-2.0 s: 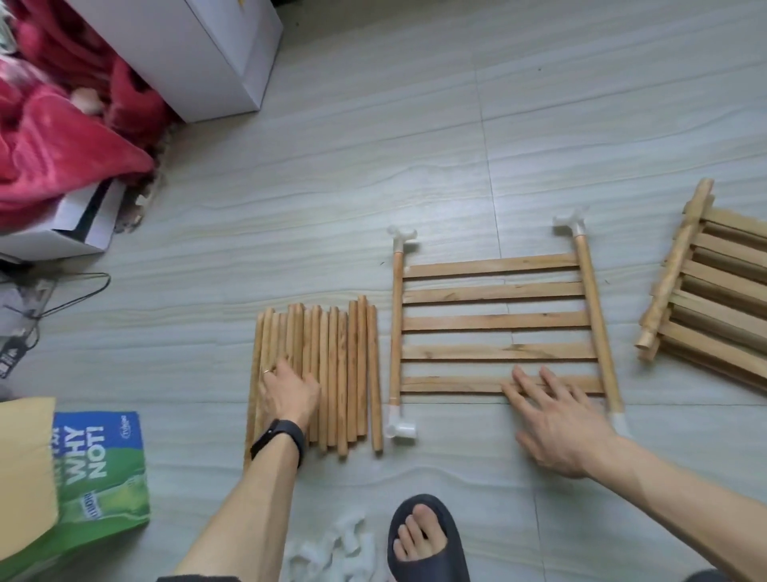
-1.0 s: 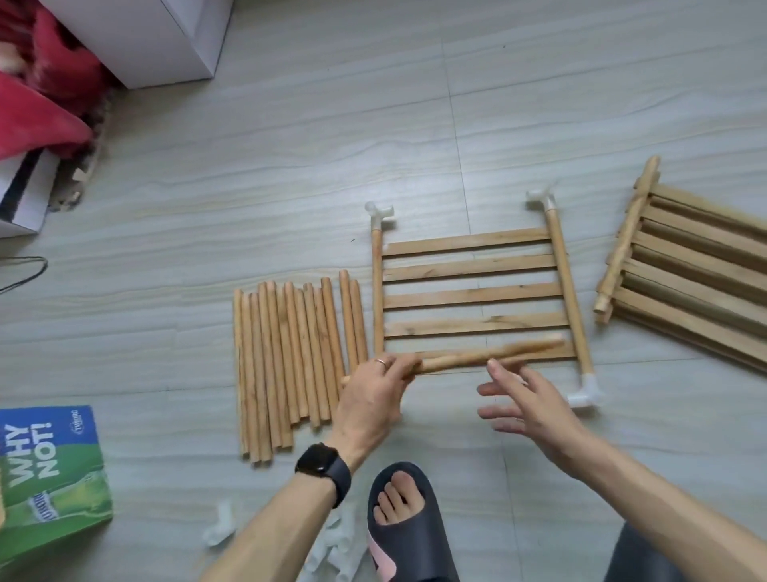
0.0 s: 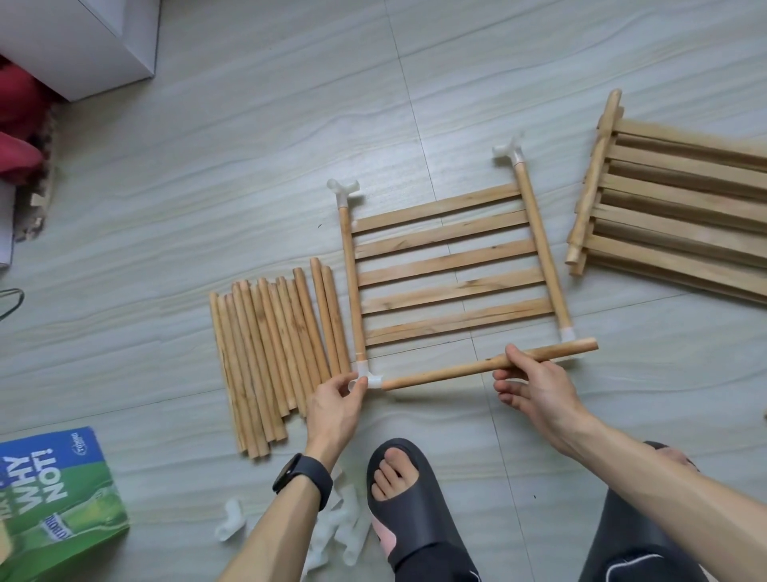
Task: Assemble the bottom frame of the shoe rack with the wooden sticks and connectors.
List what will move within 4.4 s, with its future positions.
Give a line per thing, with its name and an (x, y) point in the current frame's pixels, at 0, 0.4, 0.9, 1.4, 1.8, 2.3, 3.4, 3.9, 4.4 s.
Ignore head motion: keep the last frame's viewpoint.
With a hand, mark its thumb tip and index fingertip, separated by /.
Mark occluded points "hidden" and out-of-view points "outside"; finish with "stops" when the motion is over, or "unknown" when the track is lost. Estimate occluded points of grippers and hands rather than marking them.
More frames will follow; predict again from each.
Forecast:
round wooden stick: (489, 365) (486, 367) (473, 385) (459, 377) (460, 373) (462, 374) (459, 366) (458, 365) (448, 360)
white plastic corner connector: (569, 337) (569, 337) (569, 337) (569, 337) (558, 358) (566, 375) (572, 381) (572, 377) (562, 376)
white plastic corner connector: (343, 190) (343, 190) (343, 190) (343, 190) (343, 190) (380, 165) (381, 165) (381, 164) (384, 157)
left hand: (361, 373)/(356, 373) (364, 373)/(354, 371) (365, 369)/(351, 366) (492, 391)/(481, 369) (490, 379)/(471, 366) (488, 387)/(474, 372) (494, 380)/(476, 364) (502, 365)/(486, 322) (484, 321)/(482, 316)
right hand: (507, 346)/(495, 365) (502, 349)/(492, 365) (483, 374)/(471, 387) (568, 328)/(577, 350) (547, 354)/(557, 360) (556, 367)/(564, 376) (552, 360)/(553, 366) (569, 362)/(564, 376) (560, 365)/(547, 371)

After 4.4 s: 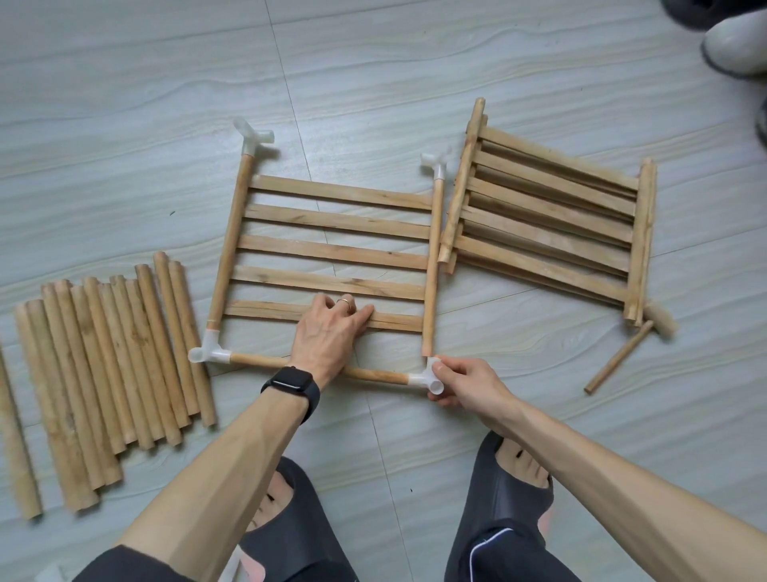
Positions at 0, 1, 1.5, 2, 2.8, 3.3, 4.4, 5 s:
slatted wooden shelf panel: (332, 252) (336, 229) (345, 227) (358, 214) (376, 215) (386, 224) (335, 247) (301, 250)
round wooden stick: (321, 368) (338, 354) (343, 355) (362, 346) (369, 343) (391, 348) (356, 365) (334, 365)
white plastic corner connector: (428, 378) (452, 337) (456, 341) (489, 321) (510, 331) (544, 324) (463, 334) (415, 335)
white plastic corner connector: (252, 137) (234, 136) (243, 135) (251, 133) (283, 128) (289, 142) (218, 167) (169, 173)
left hand: (364, 321)/(363, 315) (370, 297)/(374, 286) (378, 296)/(382, 282) (393, 284)/(397, 270) (398, 287)/(404, 271) (425, 287)/(430, 275) (347, 372)/(349, 295) (316, 372)/(290, 302)
right hand: (433, 361)/(421, 368) (453, 313)/(427, 317) (457, 310)/(440, 320) (484, 289)/(463, 299) (490, 296)/(474, 304) (517, 289)/(506, 298) (485, 287)/(483, 288) (381, 361)/(357, 302)

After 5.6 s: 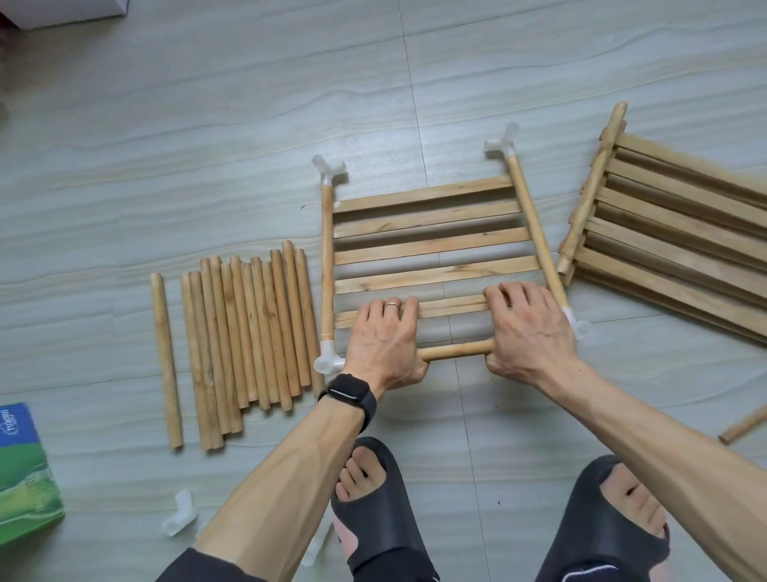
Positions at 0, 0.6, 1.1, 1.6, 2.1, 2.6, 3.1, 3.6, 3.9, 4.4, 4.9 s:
slatted wooden shelf panel: (431, 246) (441, 245) (441, 251) (471, 256) (472, 257) (472, 253) (427, 255) (439, 273) (439, 271) (438, 270) (443, 216)
round wooden stick: (446, 352) (456, 350) (464, 359) (527, 363) (537, 359) (530, 354) (443, 362) (450, 380) (448, 377) (445, 378) (417, 348)
white plastic corner connector: (576, 326) (582, 327) (588, 325) (653, 307) (656, 299) (656, 297) (576, 329) (577, 366) (578, 356) (573, 359) hidden
white plastic corner connector: (328, 170) (338, 168) (328, 183) (340, 204) (334, 204) (341, 199) (325, 184) (342, 187) (341, 185) (341, 180) (312, 24)
left hand: (416, 356)/(405, 317) (392, 341)/(392, 297) (352, 271)/(356, 296) (387, 304)/(398, 325) (393, 309)/(405, 331) (394, 296)/(404, 322) (384, 296)/(352, 271) (369, 390)/(380, 337) (364, 388)/(378, 342) (410, 356)/(389, 307) (317, 125)/(326, 178)
right hand: (504, 350)/(501, 312) (505, 362)/(492, 299) (475, 348)/(465, 306) (414, 409)/(410, 347) (425, 397)/(427, 360) (421, 398)/(414, 346) (502, 368)/(492, 314) (511, 391)/(499, 334) (525, 378)/(507, 332) (517, 378)/(500, 336) (468, 376)/(475, 295)

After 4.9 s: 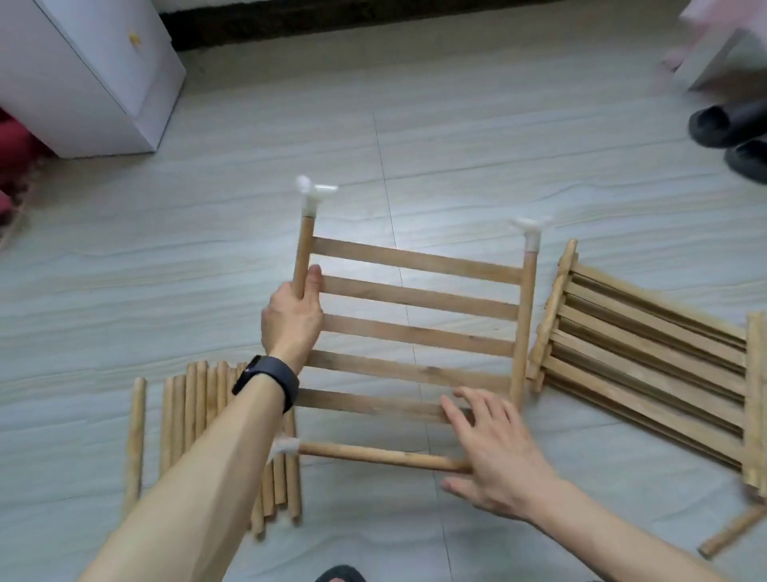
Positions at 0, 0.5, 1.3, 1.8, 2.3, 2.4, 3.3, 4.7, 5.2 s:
slatted wooden shelf panel: (416, 335) (393, 355) (431, 360) (413, 368) (421, 369) (419, 370) (420, 371) (419, 375) (422, 379)
round wooden stick: (395, 458) (274, 301) (405, 284) (403, 285) (406, 288) (407, 289) (416, 302) stops
white plastic corner connector: hidden hidden (326, 310) (326, 290) (329, 299) (330, 299) (336, 306) stops
white plastic corner connector: (313, 193) (567, 268) (577, 440) (526, 466) (523, 463) (522, 463) (543, 470) (544, 468) (545, 477)
left hand: (311, 262)/(315, 300) (473, 258)/(435, 245) (419, 411)/(401, 373) (369, 438)/(387, 417) (381, 456)/(395, 435) (383, 466)/(395, 440) (412, 444)/(423, 430) (413, 446)/(425, 431) (414, 452)/(431, 437)
right hand: (444, 491)/(448, 406) (485, 340)/(467, 353) (466, 418)/(456, 418) (453, 453)/(453, 432) (496, 465)/(505, 432) (510, 484)/(524, 448) (550, 461)/(549, 480) (535, 468)/(548, 460) (540, 465)/(548, 475)

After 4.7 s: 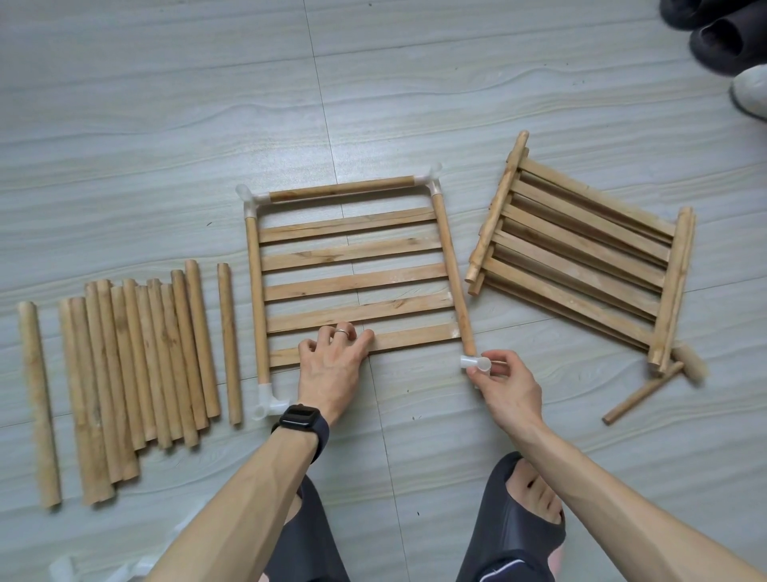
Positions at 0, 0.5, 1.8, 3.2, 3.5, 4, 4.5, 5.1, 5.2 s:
round wooden stick: (77, 401) (77, 401) (77, 401) (77, 401) (49, 403) (282, 369) (432, 382) (399, 395) (400, 392)
white plastic corner connector: (477, 364) (479, 371) (473, 368) (476, 387) stops
left hand: (352, 354)/(364, 339) (354, 360)/(370, 343) (356, 354)/(367, 343) (103, 459)/(85, 460) (101, 455)/(84, 465) (217, 407)/(207, 396) (268, 384)/(241, 382) (263, 386)/(258, 404) (263, 385)/(257, 403)
right hand: (470, 364)/(482, 356) (475, 362)/(482, 370) (460, 365)/(473, 351) (371, 410)/(353, 355) (372, 411)/(356, 354) (314, 383)/(339, 360) (454, 354)/(445, 378) (420, 368)/(408, 391) (418, 364)/(406, 384)

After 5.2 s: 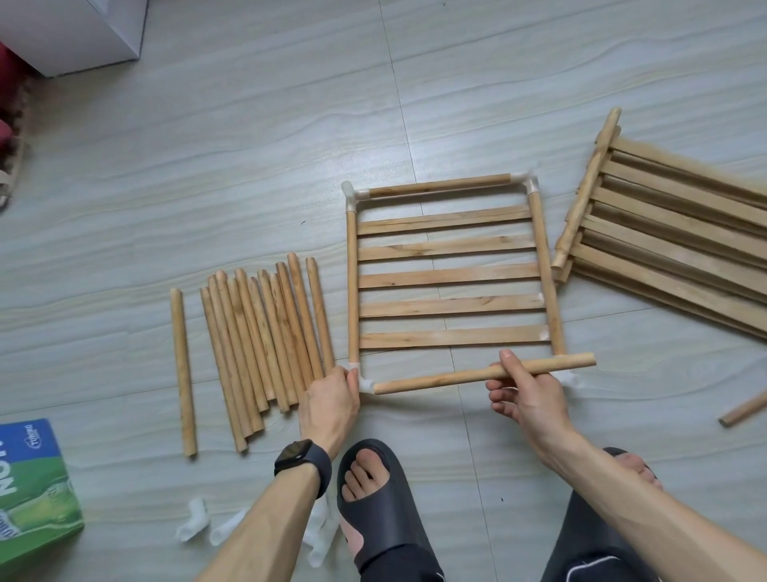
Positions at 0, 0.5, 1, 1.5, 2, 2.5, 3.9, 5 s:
round wooden stick: (484, 374) (478, 374) (481, 372) (479, 370) (470, 396) (466, 391) (464, 388) (460, 384)
white plastic corner connector: (566, 378) (566, 378) (566, 378) (566, 378) (566, 378) (557, 376) (588, 385) (575, 378)
left hand: (353, 365)/(346, 381) (353, 363)/(344, 376) (353, 364)/(346, 379) (353, 363)/(347, 377) (353, 363)/(347, 376) (467, 397)/(459, 359) (471, 392)/(450, 382) (341, 334)/(329, 345)
right hand: (502, 348)/(490, 368) (481, 356)/(474, 373) (495, 351)/(482, 367) (493, 352)/(478, 364) (492, 385)/(481, 401) (561, 348)/(573, 354) (580, 377)/(582, 374) (571, 364)/(575, 382)

